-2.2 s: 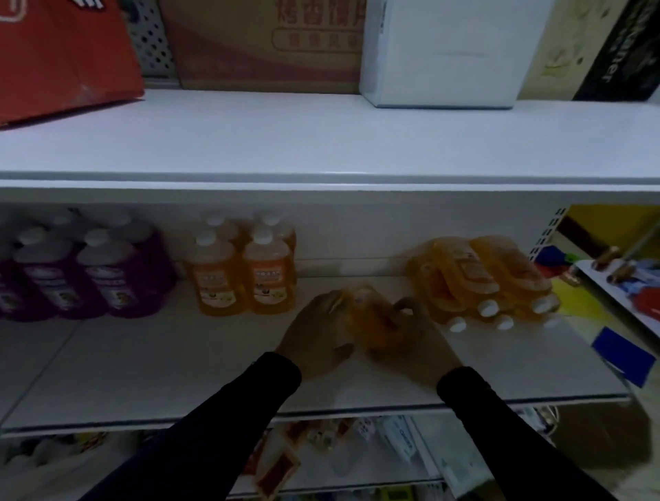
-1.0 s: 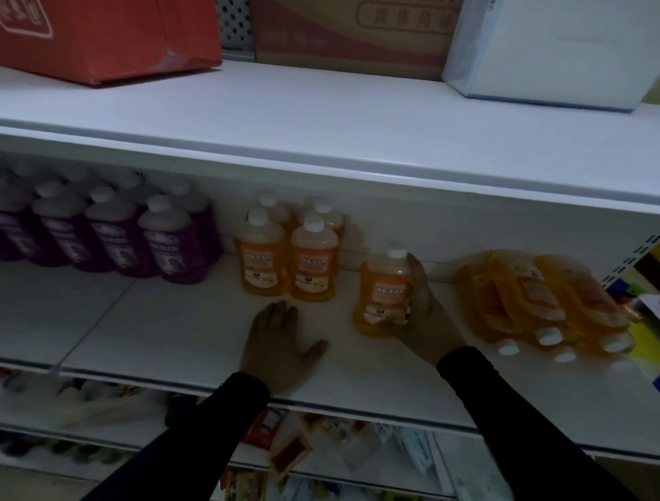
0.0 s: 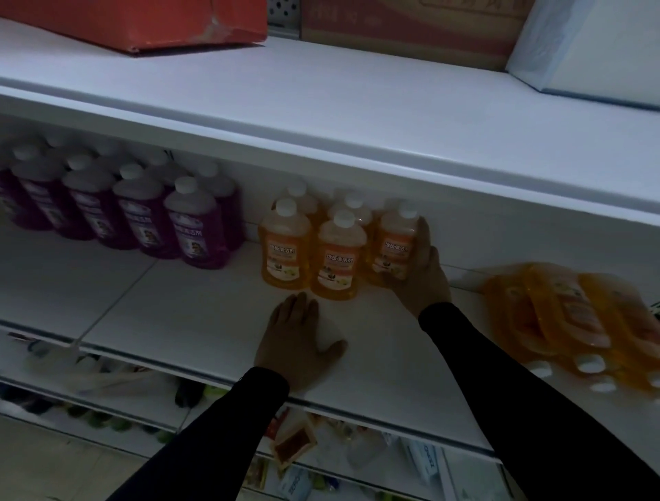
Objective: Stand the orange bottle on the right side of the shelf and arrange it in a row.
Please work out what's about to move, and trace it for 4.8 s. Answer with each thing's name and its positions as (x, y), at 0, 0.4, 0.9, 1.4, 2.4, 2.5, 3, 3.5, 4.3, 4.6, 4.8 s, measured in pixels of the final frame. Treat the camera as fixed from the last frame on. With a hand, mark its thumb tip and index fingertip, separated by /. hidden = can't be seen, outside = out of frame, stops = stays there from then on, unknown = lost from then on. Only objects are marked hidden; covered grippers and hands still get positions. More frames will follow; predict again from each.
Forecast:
orange bottle with white cap: (395, 246) (404, 229) stops
orange bottle with white cap: (566, 312) (566, 312) (565, 309) (557, 309) (405, 312) (407, 310) (392, 282) (392, 268) stops
orange bottle with white cap: (515, 320) (515, 320) (515, 320) (515, 320) (515, 320) (515, 320) (515, 320) (515, 320) (521, 319) (510, 334) (519, 331)
left hand: (343, 337)/(311, 294) (343, 336)/(323, 298) (448, 351)/(433, 308) (456, 349)/(442, 308) (400, 340)/(389, 300) (400, 335)/(392, 301) (343, 345)/(318, 301) (343, 344)/(318, 299) (408, 354)/(396, 313) (459, 355)/(456, 303) (495, 354)/(481, 306)
right hand: (379, 272)/(422, 221) (460, 279)/(484, 258) (536, 333)/(575, 312) (526, 326)/(557, 301) (403, 324)/(410, 264) (401, 329)/(422, 260) (377, 304)/(418, 254) (379, 292)/(423, 249) (492, 344)/(531, 308) (497, 357)/(510, 326) (512, 332)/(534, 296)

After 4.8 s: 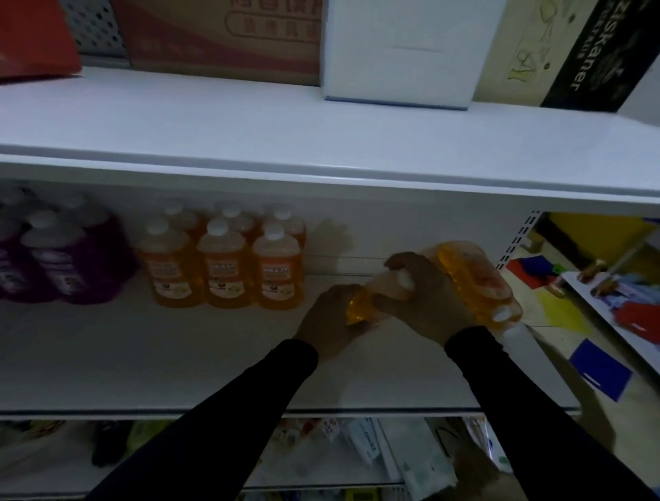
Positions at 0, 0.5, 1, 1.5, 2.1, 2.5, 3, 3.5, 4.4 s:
orange bottle with white cap: (379, 297) (369, 290) (344, 260) (329, 249) (334, 240) stops
orange bottle with white cap: (477, 280) (477, 280) (477, 280) (477, 280) (477, 280) (470, 277) (473, 276) (377, 299) (331, 270)
left hand: (373, 323)/(361, 285) (356, 317)/(343, 277) (310, 346)/(282, 312) (310, 346)/(283, 312) (327, 349)/(313, 311) (414, 317)/(407, 280) (452, 307)/(441, 258) (386, 321)/(368, 292) (297, 350)/(267, 314)
right hand: (371, 299)/(384, 266) (359, 320)/(381, 251) (338, 284)/(363, 228) (326, 274)/(351, 223) (395, 280)/(409, 257) (459, 307)/(497, 270) (478, 285)/(488, 259) (379, 314)/(384, 257) (328, 295)/(348, 233)

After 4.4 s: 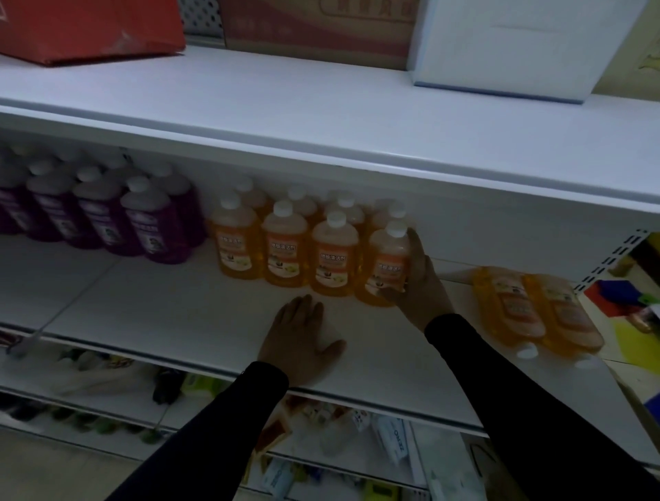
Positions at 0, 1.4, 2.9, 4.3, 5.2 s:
orange bottle with white cap: (509, 308) (509, 303) (523, 323) (446, 252) (465, 249)
left hand: (342, 338)/(317, 298) (375, 338)/(362, 302) (472, 339)/(464, 307) (395, 344)/(366, 304) (475, 347)/(465, 308)
right hand: (380, 290)/(411, 229) (477, 310)/(518, 288) (497, 337)/(528, 275) (423, 282)/(447, 262) (528, 341)/(561, 319)

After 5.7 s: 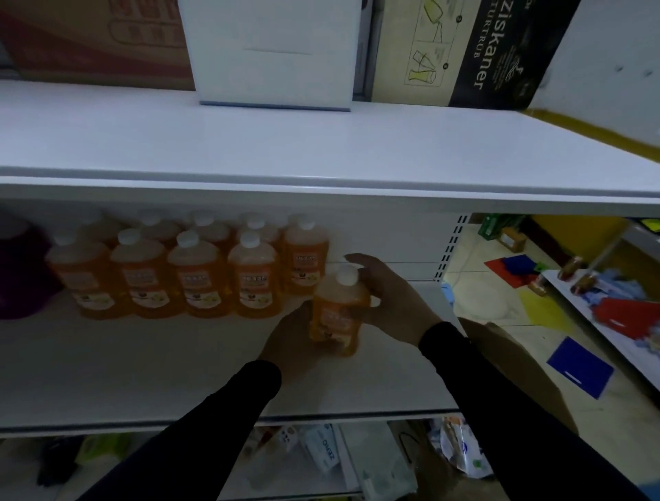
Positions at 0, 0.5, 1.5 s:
orange bottle with white cap: (338, 311) (319, 297) (312, 276)
left hand: (349, 339)/(338, 309) (266, 347)/(250, 319) (257, 361)/(240, 323)
right hand: (342, 313)/(345, 258) (305, 322)/(333, 273) (300, 305)/(323, 285)

